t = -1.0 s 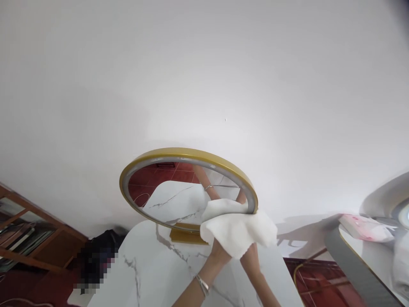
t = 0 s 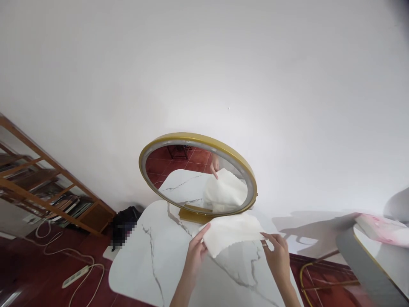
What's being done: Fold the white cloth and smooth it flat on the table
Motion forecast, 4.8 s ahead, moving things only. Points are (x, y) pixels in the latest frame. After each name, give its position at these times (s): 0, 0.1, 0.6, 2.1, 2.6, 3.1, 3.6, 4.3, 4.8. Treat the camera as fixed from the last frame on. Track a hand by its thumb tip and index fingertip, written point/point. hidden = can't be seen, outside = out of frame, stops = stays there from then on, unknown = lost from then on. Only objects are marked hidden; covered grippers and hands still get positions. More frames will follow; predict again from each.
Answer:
white cloth with scalloped edges: (233, 232) (232, 235) (235, 300) (244, 248) (252, 250) (251, 264) (253, 252) (257, 283) (246, 272)
left hand: (209, 238)/(209, 225) (208, 245)/(208, 229) (183, 264)/(191, 255) (233, 220)/(228, 212) (247, 219)/(246, 210) (238, 244)/(239, 229) (242, 230)/(250, 227) (250, 283)/(250, 260) (233, 245)/(228, 227)
right hand: (263, 239)/(261, 234) (269, 244)/(267, 239) outside/(301, 289) (248, 231)/(250, 220) (252, 218)/(251, 209) (258, 276)/(261, 255) (258, 246)/(258, 232) (265, 297)/(271, 272) (253, 270)/(257, 251)

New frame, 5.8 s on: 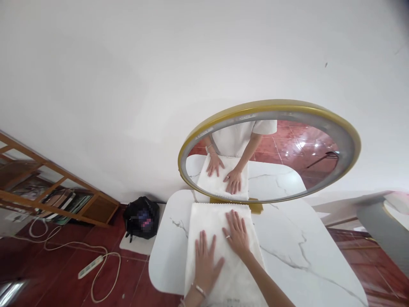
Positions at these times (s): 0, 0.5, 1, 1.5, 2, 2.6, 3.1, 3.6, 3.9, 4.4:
white cloth with scalloped edges: (223, 254) (229, 250) (198, 246) (192, 232) (185, 239) (193, 263) (251, 264) (231, 259) (235, 260) (264, 259)
left hand: (220, 253)/(214, 233) (228, 259)/(224, 236) (193, 235)/(190, 220) (191, 206)/(190, 194) (181, 211)/(179, 200) (180, 268)/(180, 250) (240, 262)/(240, 243) (216, 257)/(218, 241) (221, 257)/(221, 241) (231, 220)/(231, 210)
right hand: (226, 228)/(228, 213) (235, 227)/(237, 214) (204, 221)/(206, 208) (201, 207)/(204, 195) (187, 220)/(187, 211) (185, 277)/(186, 249) (243, 268)/(246, 247) (223, 264)/(225, 242) (228, 266)/(228, 243) (259, 277)/(259, 252)

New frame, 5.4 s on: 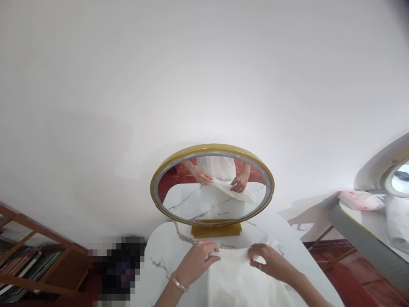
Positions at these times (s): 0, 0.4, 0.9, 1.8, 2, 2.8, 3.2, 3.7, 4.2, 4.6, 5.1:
white cloth with scalloped edges: (242, 280) (241, 290) (228, 279) (244, 183) (249, 192) (208, 172) (181, 191) (183, 187) (185, 183) (201, 220) (191, 200)
left hand: (220, 255)/(220, 255) (215, 249)/(214, 250) (200, 243)/(199, 245) (266, 161)/(257, 152) (271, 175)/(268, 171) (188, 154)/(192, 144) (154, 196)/(157, 190) unknown
right hand: (251, 258)/(250, 261) (262, 256)/(256, 259) (278, 259)/(273, 264) (268, 186)/(279, 174) (270, 194)/(270, 188) (221, 156)/(216, 145) (165, 186)/(153, 184) unknown

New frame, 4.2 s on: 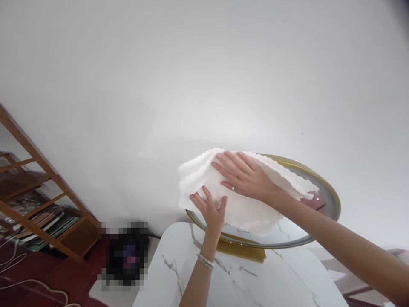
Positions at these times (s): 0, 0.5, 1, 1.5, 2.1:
white cloth with scalloped edges: (236, 193) (226, 233) (225, 209) (230, 203) (242, 246)
right hand: (223, 185)/(213, 169) (224, 224)/(209, 220) (237, 202)/(217, 199) (236, 194)/(221, 188) (245, 233)/(234, 236)

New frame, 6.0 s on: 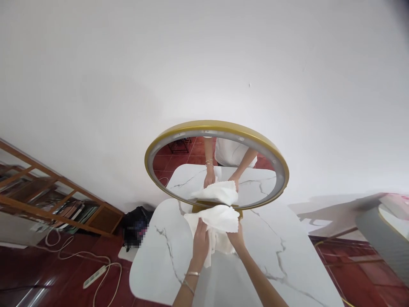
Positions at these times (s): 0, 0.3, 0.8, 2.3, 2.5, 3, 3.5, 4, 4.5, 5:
white cloth with scalloped edges: (216, 229) (219, 255) (218, 261) outside outside (281, 279) (268, 261) (263, 243) (266, 246) (278, 245)
left hand: (206, 230)/(207, 218) (212, 249)/(216, 237) (233, 235)/(235, 235) (233, 279)/(223, 271) (243, 292)/(234, 279) (240, 234)/(238, 225) (250, 226)/(241, 212) (245, 205)/(241, 201) (250, 214)/(242, 209) (271, 220)/(271, 207)
right hand: (227, 218)/(231, 211) (243, 244)/(240, 229) (239, 244)/(240, 242) outside outside (313, 244)/(311, 237) (271, 232)/(272, 219) (265, 211)/(264, 200) (264, 228)/(263, 213) (276, 218)/(274, 206)

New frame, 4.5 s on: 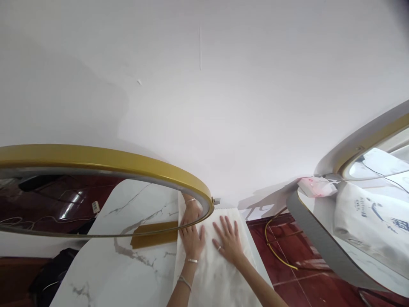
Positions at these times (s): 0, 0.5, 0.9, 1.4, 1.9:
white cloth with scalloped edges: (216, 260) (227, 255) (228, 296) (226, 241) (234, 297)
left hand: (201, 227)/(194, 222) (221, 228)/(220, 214) (222, 273)/(220, 251) (218, 221)/(216, 208) outside/(235, 295)
right hand: (215, 239)/(213, 223) (226, 224)/(224, 211) (238, 287)/(234, 264) (233, 229)/(229, 217) outside/(250, 290)

